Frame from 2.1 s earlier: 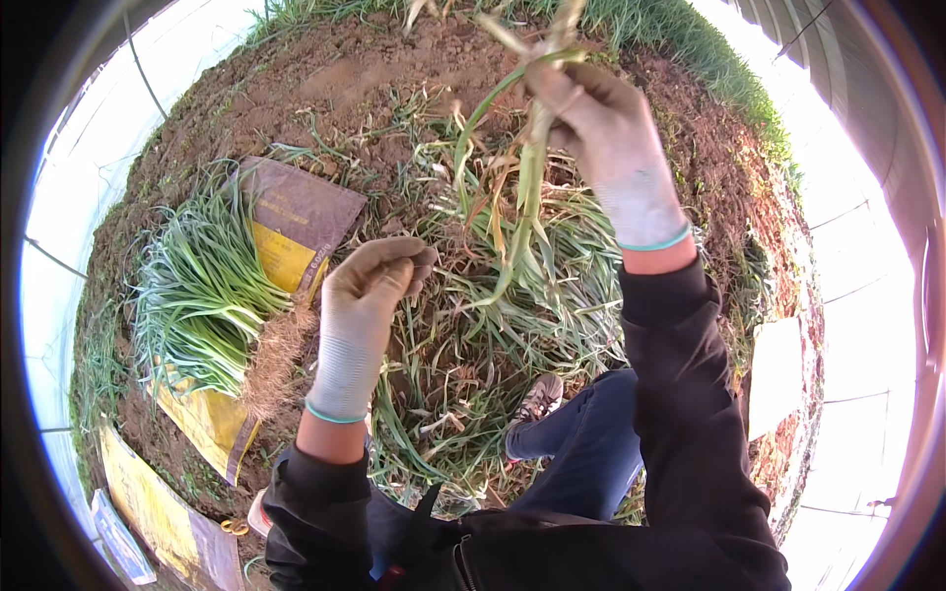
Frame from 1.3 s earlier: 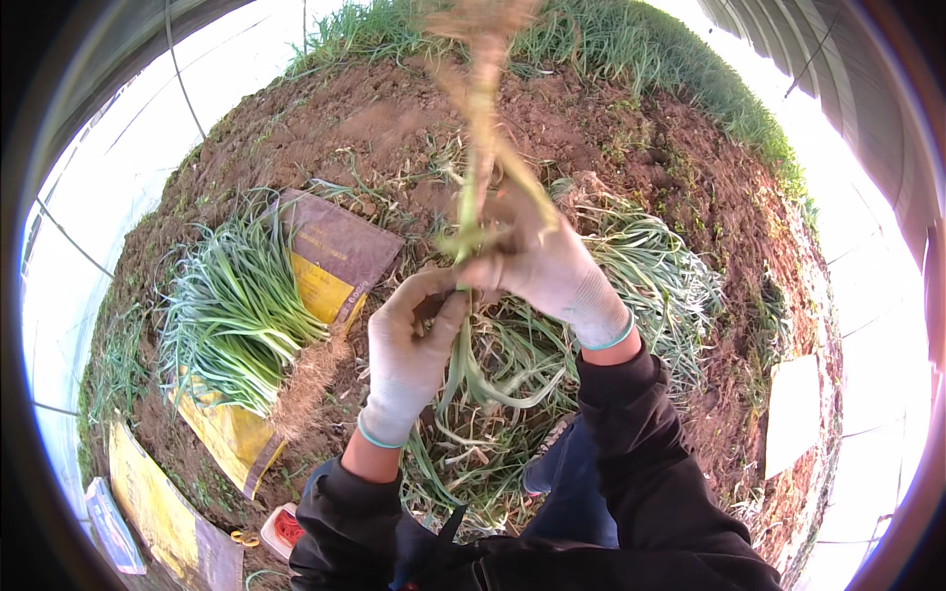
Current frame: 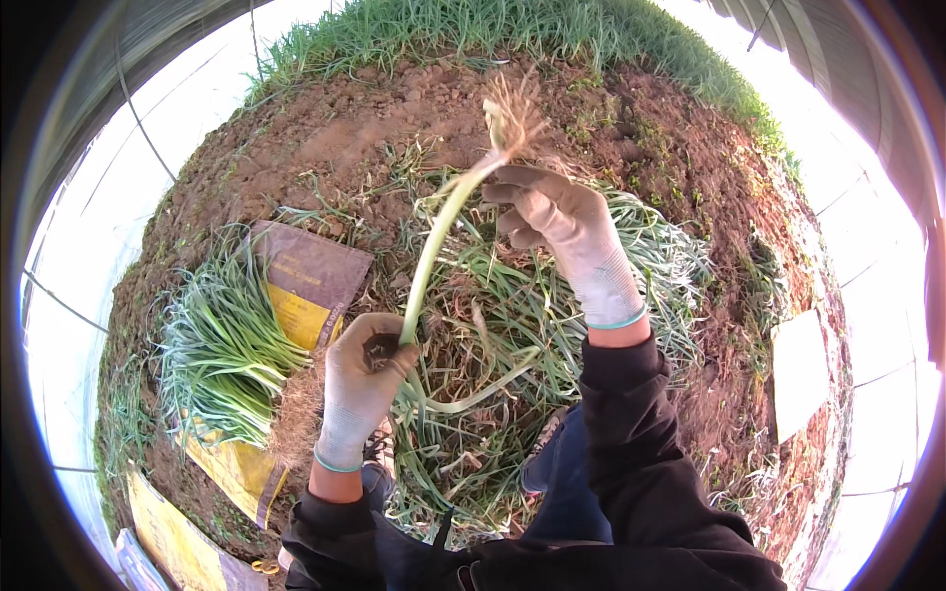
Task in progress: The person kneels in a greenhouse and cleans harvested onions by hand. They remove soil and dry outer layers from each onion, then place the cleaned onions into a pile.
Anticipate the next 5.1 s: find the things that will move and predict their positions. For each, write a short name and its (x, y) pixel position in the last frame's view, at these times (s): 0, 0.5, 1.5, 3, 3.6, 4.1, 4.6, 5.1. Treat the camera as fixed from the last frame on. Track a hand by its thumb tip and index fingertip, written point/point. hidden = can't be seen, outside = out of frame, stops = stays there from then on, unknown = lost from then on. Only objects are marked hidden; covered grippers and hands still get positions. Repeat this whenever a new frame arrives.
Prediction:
green onion bunch: (424, 273) (441, 313) (443, 308) (271, 410) (304, 388) (354, 388) (337, 355) (347, 349)
green onion with roots: hidden hidden hidden hidden hidden (509, 233) (389, 300) (406, 308)
left hand: (414, 349)/(408, 328) (425, 340)/(433, 331) (430, 341)/(427, 313) (166, 349)/(175, 340) (246, 322)/(272, 310) (353, 319)/(364, 307) (395, 338)/(385, 321) (403, 347)/(400, 334)
right hand: (502, 206)/(497, 196) (470, 244)/(463, 226) (473, 238)/(486, 226) (449, 431)/(451, 432) (445, 315)/(456, 312) (502, 187)/(510, 188) (414, 280)/(420, 266) (435, 260)/(451, 241)

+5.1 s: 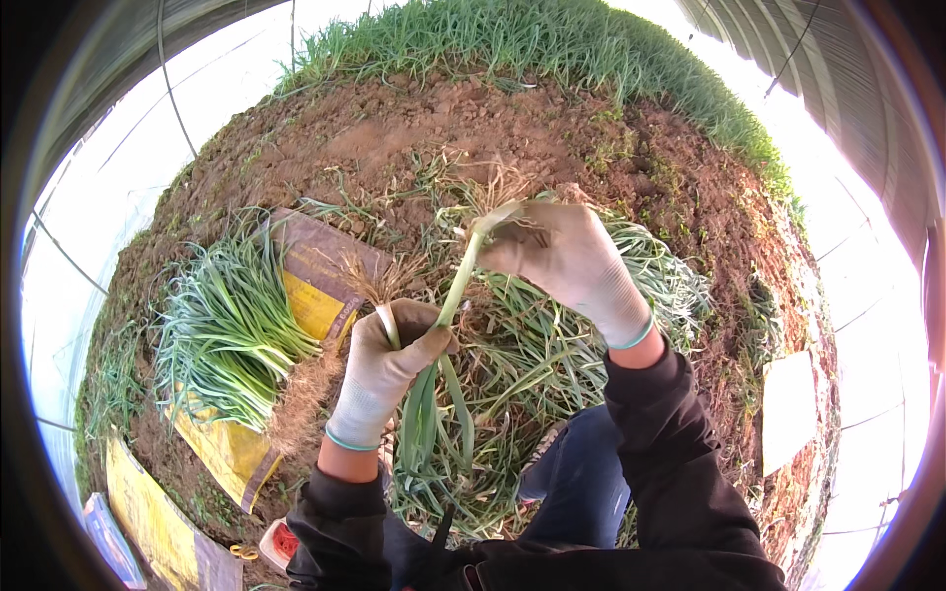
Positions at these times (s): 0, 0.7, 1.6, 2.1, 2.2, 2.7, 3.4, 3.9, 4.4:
green onion bunch: (390, 331) (400, 336) (404, 331) (383, 332) (387, 332) (396, 336) (347, 344) (367, 343) (374, 350)
green onion with roots: (452, 298) (456, 316) (452, 312) (431, 309) (434, 309) (443, 311) hidden hidden hidden
left hand: (446, 333)/(441, 323) (444, 335)/(453, 332) (451, 316)/(455, 321) (436, 320)/(437, 320) (440, 317)/(437, 312) (442, 323)/(436, 321) (356, 305)/(372, 313) (376, 305)/(390, 307) (384, 317)/(400, 320)
right hand: (486, 258)/(498, 244) (466, 262)/(473, 267) (556, 202)/(550, 221) (522, 239)/(510, 245) (511, 251)/(505, 262) (455, 291)/(487, 296) (468, 353)/(468, 350) (482, 288)/(485, 288) (483, 344)/(483, 336)

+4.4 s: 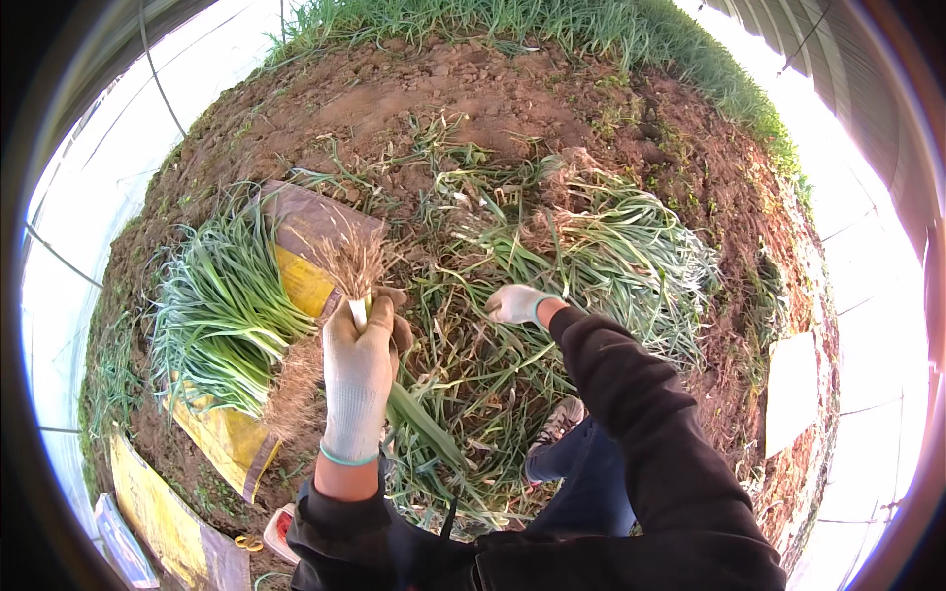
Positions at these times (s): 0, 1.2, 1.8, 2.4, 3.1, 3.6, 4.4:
green onion bunch: (370, 337) (385, 325) (398, 323) (407, 320) (419, 330) stops
thin green onion: hidden (495, 206) (457, 269) (470, 280) (492, 301) (489, 305) (476, 310)
left hand: (380, 298)/(399, 301) (429, 286)/(432, 281) (458, 303)/(444, 292) (468, 312)/(458, 298) (480, 333)/(475, 320) (480, 336)/(474, 326) (480, 319)/(476, 329)
right hand: (488, 319)/(488, 309) (504, 170)/(509, 172) (461, 281)/(473, 267) (472, 298)/(478, 288) (587, 198)/(579, 194) (532, 280)/(533, 217) (488, 272)/(482, 268)

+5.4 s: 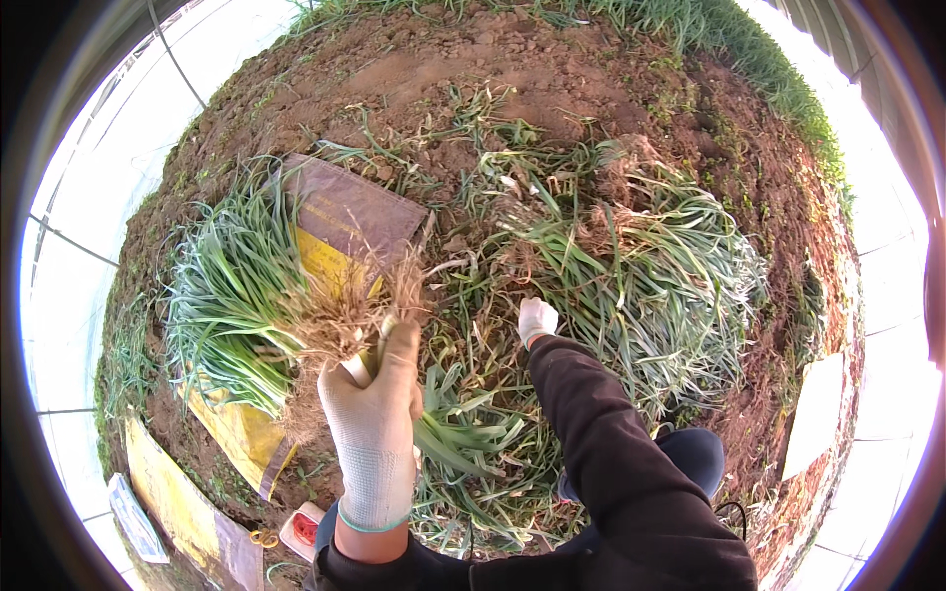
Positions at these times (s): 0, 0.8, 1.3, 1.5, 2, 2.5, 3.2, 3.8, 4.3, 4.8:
green onion bunch: (370, 369) (450, 367) (463, 373) (458, 375) (461, 370) (456, 377) (462, 374) (460, 375) (451, 376) (444, 370)
thin green onion: hidden (579, 280) (562, 296) (574, 299) (577, 303) (582, 310) (571, 314) (572, 329) (556, 323) (546, 316)
left hand: (400, 319)/(412, 345) (511, 350)/(507, 334) (528, 352)/(524, 349) (527, 356)/(523, 354) (529, 356)/(515, 348) (527, 361)/(518, 348) (531, 362)/(519, 348) (520, 365)/(505, 364) (531, 372)/(510, 359) (510, 362)/(482, 341)
right hand: (524, 312)/(527, 313) (599, 257)/(591, 247) (587, 280)/(581, 278) (752, 207)/(737, 213) (547, 334)/(537, 325) (722, 231)/(710, 224) (613, 271)/(621, 308) (603, 299)/(589, 301) (645, 275)/(633, 285) (607, 289)/(614, 312)

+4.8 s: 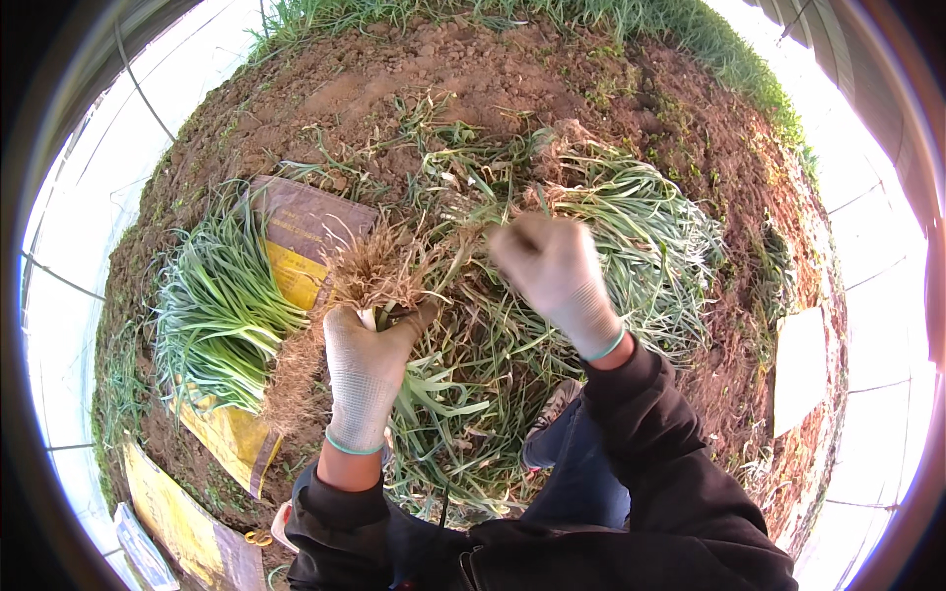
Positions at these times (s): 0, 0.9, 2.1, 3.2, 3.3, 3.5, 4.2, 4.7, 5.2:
green onion bunch: (374, 322) (369, 318) (377, 327) (345, 310) (348, 307) (345, 303) (376, 307) (376, 314) (385, 322)
thick green onion: hidden hidden hidden (514, 188) (520, 175) (510, 179) (436, 235) (447, 272) (452, 281)
leafy green onion: hidden hidden hidden (555, 204) (565, 192) (589, 181) (504, 213) (532, 237) (529, 259)
left hand: (428, 310)/(405, 297) (420, 299)/(414, 291) (401, 307)/(395, 328) (370, 271)/(390, 295) (374, 269)/(392, 297) (374, 276)/(390, 297) (428, 301)/(403, 289) (437, 316)/(425, 306) (443, 326)/(402, 314)
right hand: (496, 234)/(511, 256) (550, 221)/(557, 202) (495, 225)/(482, 206) (510, 144)/(514, 151) (531, 104)/(533, 116) (523, 76)/(535, 89) (422, 221)/(459, 216) (480, 222)/(490, 226) (470, 260)/(487, 259)

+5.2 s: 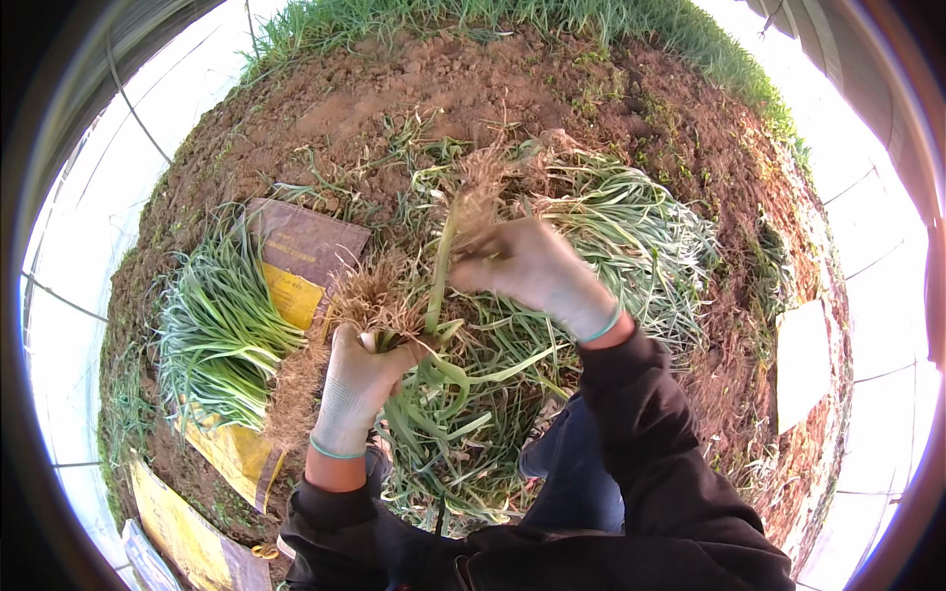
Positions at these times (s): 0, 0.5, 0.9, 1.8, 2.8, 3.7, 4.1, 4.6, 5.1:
green onion bunch: (374, 340) (371, 333) (357, 337) (356, 337) (360, 344) (354, 343) (369, 343) (346, 340) (374, 350)
thick green onion: (436, 298) (425, 309) (413, 305) (413, 310) (420, 316) (413, 308) (425, 300) (399, 299) (425, 324)
leafy green onion: (510, 273) (477, 295) (568, 240) (572, 257) (505, 278) (510, 284) (504, 281) (547, 287) (493, 297)
left hand: (429, 342)/(391, 331) (433, 328)/(413, 321) (409, 339)/(386, 318) (408, 335)/(405, 329) (414, 346)/(407, 331) (407, 336)/(388, 314) (407, 342)/(400, 312) (388, 331)/(375, 328) (421, 363)/(415, 350)
right hand: (451, 278)/(470, 275) (415, 309)/(442, 290) (562, 155)/(563, 186) (586, 151)/(575, 173) (436, 246)/(452, 242) (449, 220)/(447, 231) (432, 233)/(480, 256) (514, 203)/(506, 222) (435, 268)/(431, 244)

